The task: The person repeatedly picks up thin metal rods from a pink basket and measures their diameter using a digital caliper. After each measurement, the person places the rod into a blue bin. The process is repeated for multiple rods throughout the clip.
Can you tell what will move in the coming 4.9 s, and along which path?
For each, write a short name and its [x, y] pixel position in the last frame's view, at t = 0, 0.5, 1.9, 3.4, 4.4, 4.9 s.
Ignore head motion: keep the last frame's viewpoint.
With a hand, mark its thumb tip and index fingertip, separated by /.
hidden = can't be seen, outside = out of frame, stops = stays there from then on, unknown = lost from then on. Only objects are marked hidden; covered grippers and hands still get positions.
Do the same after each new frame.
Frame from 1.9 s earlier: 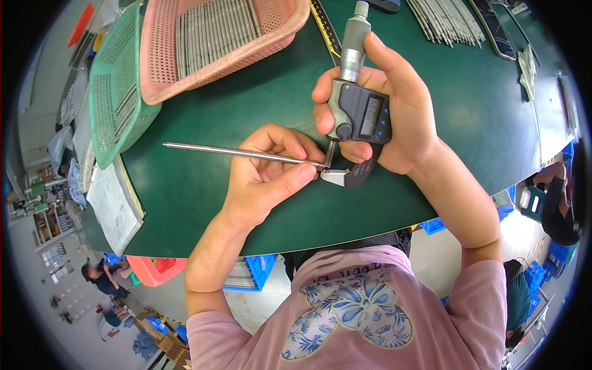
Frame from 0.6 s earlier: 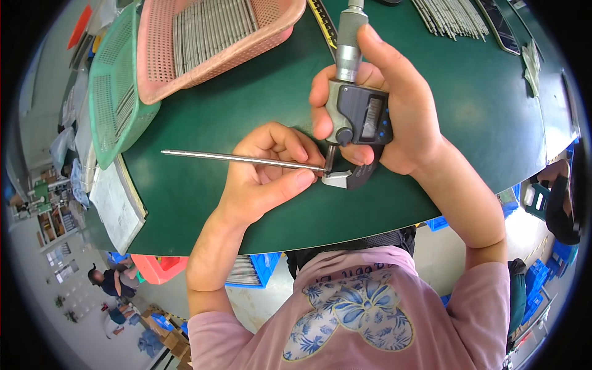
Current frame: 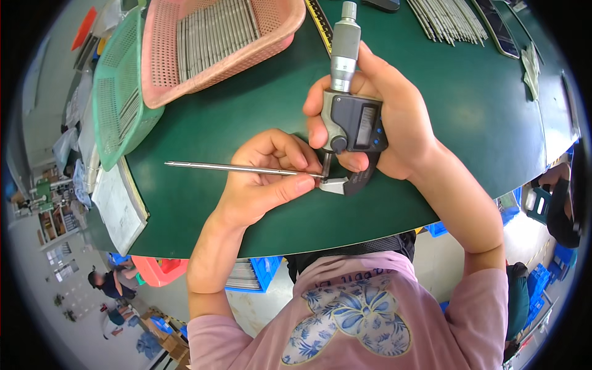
gray digital micrometer: [352, 118] [353, 124] [331, 155] [338, 136] [361, 93] [356, 104]
thin metal rod: [244, 168] [246, 173] [235, 128] [222, 135] [228, 143] [244, 145]
left hand: [309, 183]/[298, 164] [309, 189]/[301, 165] [276, 150]/[288, 172] [208, 147]/[224, 115] [273, 137]/[284, 140] [294, 154]/[302, 152]
right hand: [363, 43]/[315, 107] [361, 40]/[316, 118] [346, 93]/[256, 122] [348, 88]/[291, 121] [395, 21]/[322, 68] [377, 25]/[316, 84]

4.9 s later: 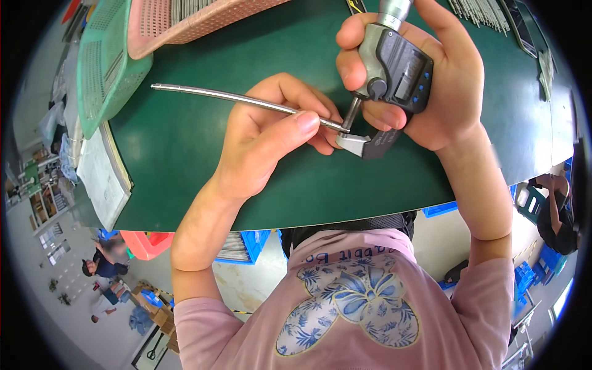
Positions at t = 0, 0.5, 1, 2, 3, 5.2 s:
gray digital micrometer: [392, 65] [395, 69] [388, 67] [384, 71] [389, 75] [359, 93]
thin metal rod: [250, 100] [251, 101] [255, 104] [249, 113] [251, 113] hidden
left hand: [314, 113]/[319, 113] [313, 118]/[319, 115] [323, 121]/[317, 117] [330, 138]/[320, 119] [322, 130]/[315, 123] unknown
right hand: outside/[356, 32] outside/[363, 37] outside/[348, 39] outside/[335, 43] outside/[339, 51] [395, 40]/[314, 70]

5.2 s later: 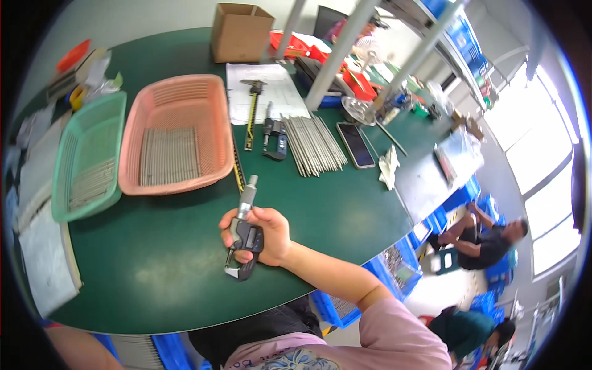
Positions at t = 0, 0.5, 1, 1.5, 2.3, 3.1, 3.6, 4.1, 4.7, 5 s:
gray digital micrometer: [245, 234] [248, 231] [243, 237] [244, 239] [264, 215] [262, 219] stops
thin metal rod: hidden hidden hidden hidden [175, 220] [191, 230] [192, 230] [191, 238] stops
right hand: [258, 207]/[224, 225] [266, 206]/[233, 219] [267, 210]/[231, 222] [255, 218]/[220, 233] [286, 177]/[246, 201] [279, 180]/[244, 206] [281, 177]/[244, 212] [274, 182]/[241, 209] [275, 180]/[242, 215] [271, 180]/[240, 217]

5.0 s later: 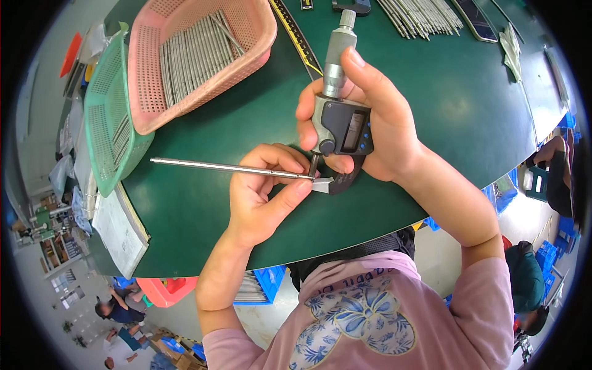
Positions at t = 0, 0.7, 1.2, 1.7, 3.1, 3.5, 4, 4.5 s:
thin metal rod: [232, 167] [233, 167] [233, 168] [232, 177] [233, 177] [231, 175] [233, 179] [236, 183]

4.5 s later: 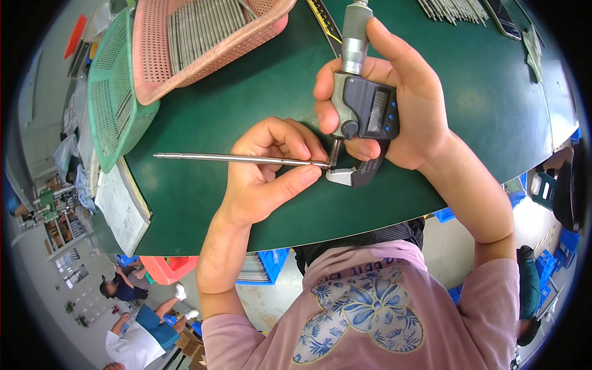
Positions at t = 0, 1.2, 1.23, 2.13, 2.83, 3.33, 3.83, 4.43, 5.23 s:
gray digital micrometer: [364, 105] [362, 110] [362, 111] [361, 112] [361, 113] [362, 114] [358, 117] [359, 121] [405, 98]
thin metal rod: [242, 158] [246, 169] [246, 169] [244, 168] [243, 172] [245, 168] [248, 181] [248, 180] [316, 98]
left hand: [317, 175]/[301, 155] [314, 185]/[302, 160] [314, 185]/[302, 160] [314, 182]/[308, 162] [318, 183]/[311, 168] [314, 175]/[306, 165] [322, 192]/[308, 170] [320, 194]/[307, 171] [327, 168]/[337, 166]
right hand: [381, 22]/[321, 87] [376, 22]/[320, 98] [375, 22]/[321, 99] [374, 21]/[319, 101] [381, 21]/[320, 101] [376, 18]/[319, 109] [366, 30]/[316, 108] [365, 23]/[319, 115] [455, 14]/[323, 46]

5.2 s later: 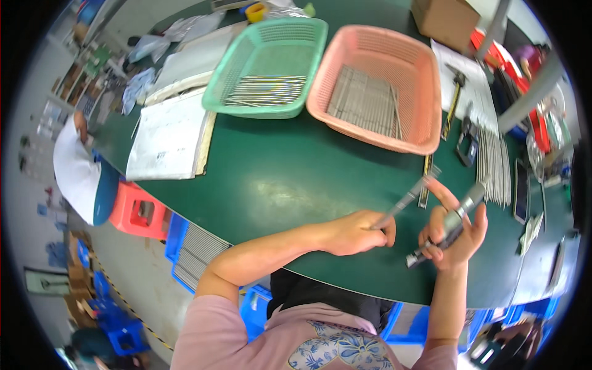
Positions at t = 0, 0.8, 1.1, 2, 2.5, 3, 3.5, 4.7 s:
gray digital micrometer: [449, 228] [430, 208] [417, 220] [435, 220] [435, 221] [434, 222] [431, 220] [429, 222]
thin metal rod: [403, 203] [366, 177] [354, 187] [362, 196] [363, 200] [363, 199] [361, 203] [357, 209]
left hand: [385, 243]/[386, 246] [405, 198]/[402, 190] [393, 197]/[393, 195] [388, 217]/[383, 219] [386, 220]/[382, 221] [387, 223]/[380, 220] [386, 232]/[382, 221] [382, 239]/[380, 225]
right hand: [490, 202]/[430, 182] [456, 187]/[424, 179] [447, 201]/[403, 195] [463, 189]/[427, 202] [464, 188]/[424, 208] [469, 189]/[422, 206] [459, 188]/[422, 200] [457, 186]/[416, 205]

